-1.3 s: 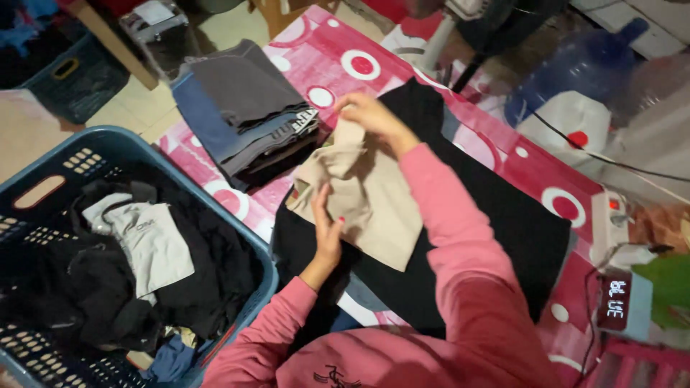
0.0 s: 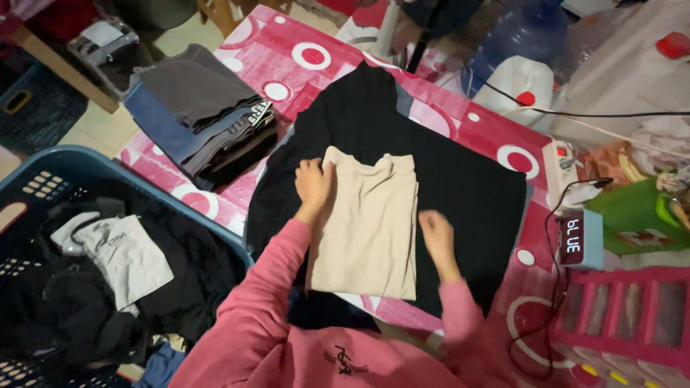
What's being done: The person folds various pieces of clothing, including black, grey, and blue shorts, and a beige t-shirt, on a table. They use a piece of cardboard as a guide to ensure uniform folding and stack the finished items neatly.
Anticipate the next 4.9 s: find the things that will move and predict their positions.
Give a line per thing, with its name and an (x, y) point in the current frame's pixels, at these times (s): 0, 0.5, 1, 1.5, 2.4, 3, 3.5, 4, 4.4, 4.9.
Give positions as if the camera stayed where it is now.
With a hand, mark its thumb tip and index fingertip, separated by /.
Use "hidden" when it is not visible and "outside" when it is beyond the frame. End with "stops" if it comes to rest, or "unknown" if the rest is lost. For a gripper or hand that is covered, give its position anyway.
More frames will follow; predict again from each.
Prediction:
beige t-shirt: (364, 224) (364, 235) (366, 234) (366, 239) (370, 233) (377, 222) (373, 228) (374, 236) (375, 240) (377, 242)
left hand: (333, 165)/(322, 159) (336, 156)/(331, 146) (352, 159)/(352, 157) (349, 171)/(349, 158) (344, 164)/(342, 161) (352, 148)/(350, 141) (334, 164)/(340, 145) (341, 180)/(356, 171) (347, 175)/(353, 167) (342, 173)/(346, 166)
right hand: (421, 214)/(422, 214) (414, 163)/(418, 156) (373, 181)/(371, 164) (376, 180)/(375, 170) (416, 177)/(418, 167) (424, 161)/(425, 159) (424, 177)/(421, 161) (410, 185)/(399, 173) (419, 179)/(415, 173) (429, 186)/(424, 186)

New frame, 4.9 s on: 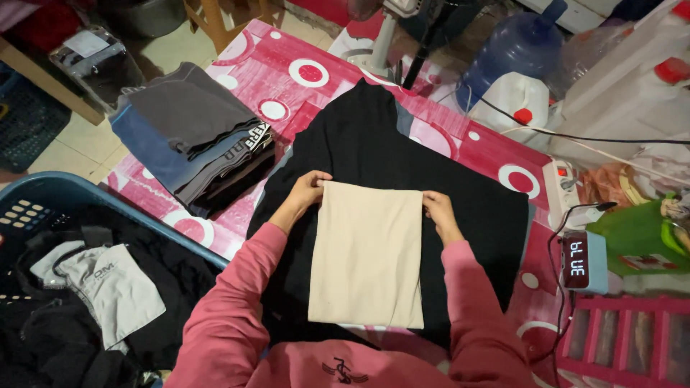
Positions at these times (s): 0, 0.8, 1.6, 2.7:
beige t-shirt: (368, 255) (370, 248) (380, 233) (317, 147)
left hand: (330, 187)/(334, 179) (341, 179)/(330, 173) (368, 325)/(379, 315) (238, 102)/(233, 93)
right hand: (419, 196)/(413, 197) (416, 187)/(418, 186) (446, 281)/(445, 267) (354, 212)/(369, 190)

